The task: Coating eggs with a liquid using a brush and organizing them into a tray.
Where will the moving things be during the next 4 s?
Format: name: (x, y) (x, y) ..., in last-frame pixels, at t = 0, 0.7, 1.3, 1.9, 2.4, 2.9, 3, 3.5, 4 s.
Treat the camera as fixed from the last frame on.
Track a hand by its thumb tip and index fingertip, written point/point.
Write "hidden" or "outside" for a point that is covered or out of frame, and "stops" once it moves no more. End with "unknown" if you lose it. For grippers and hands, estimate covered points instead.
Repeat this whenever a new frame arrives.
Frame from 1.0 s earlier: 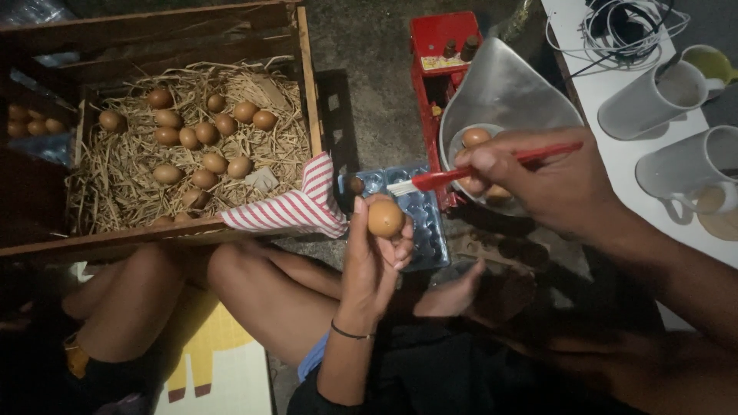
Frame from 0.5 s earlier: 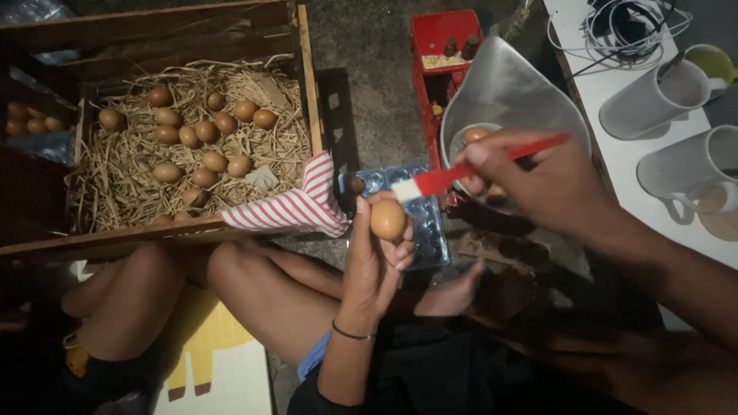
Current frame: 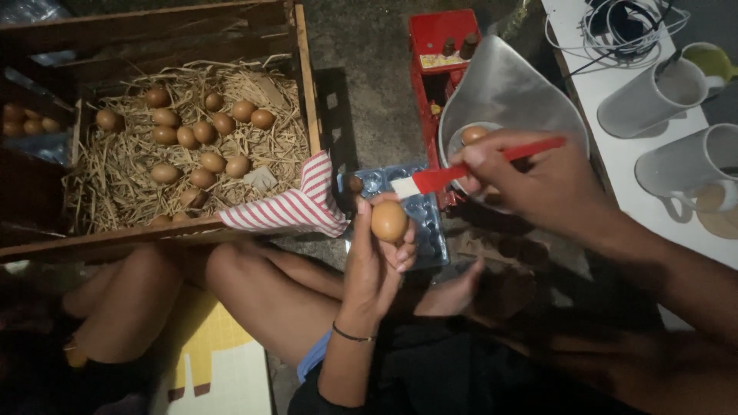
red brush with white bristles: (476, 166) (464, 186) (468, 187) (466, 176) (473, 170) (487, 160) (488, 160) (494, 167) (499, 153)
brown egg: (389, 220) (394, 226) (384, 219) (391, 219) (392, 216) (390, 214) (379, 215) (351, 217) (352, 234)
left hand: (359, 203)/(395, 195) (367, 202)/(410, 190) (354, 202)/(381, 194) (358, 199)/(386, 198) (362, 199)/(384, 201) (363, 200)/(387, 192) (351, 196)/(384, 192) (330, 205)/(355, 199) (360, 242)/(354, 222)
right hand: (474, 162)/(462, 170) (462, 179)/(448, 186) (467, 195)/(451, 200) (452, 184)/(445, 185) (462, 171)/(451, 175) (473, 147)/(470, 173) (473, 147)/(470, 173) (478, 153)/(476, 181) (491, 149)/(476, 154)

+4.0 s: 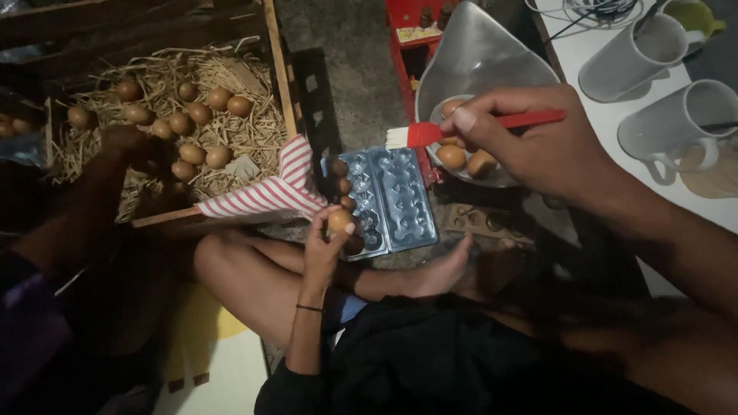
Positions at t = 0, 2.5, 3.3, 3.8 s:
left hand: (348, 229)/(340, 209) (380, 245)/(373, 232) stops
right hand: (465, 124)/(452, 130) (467, 45)/(481, 72) (491, 125)/(480, 102) (469, 112)/(476, 105)

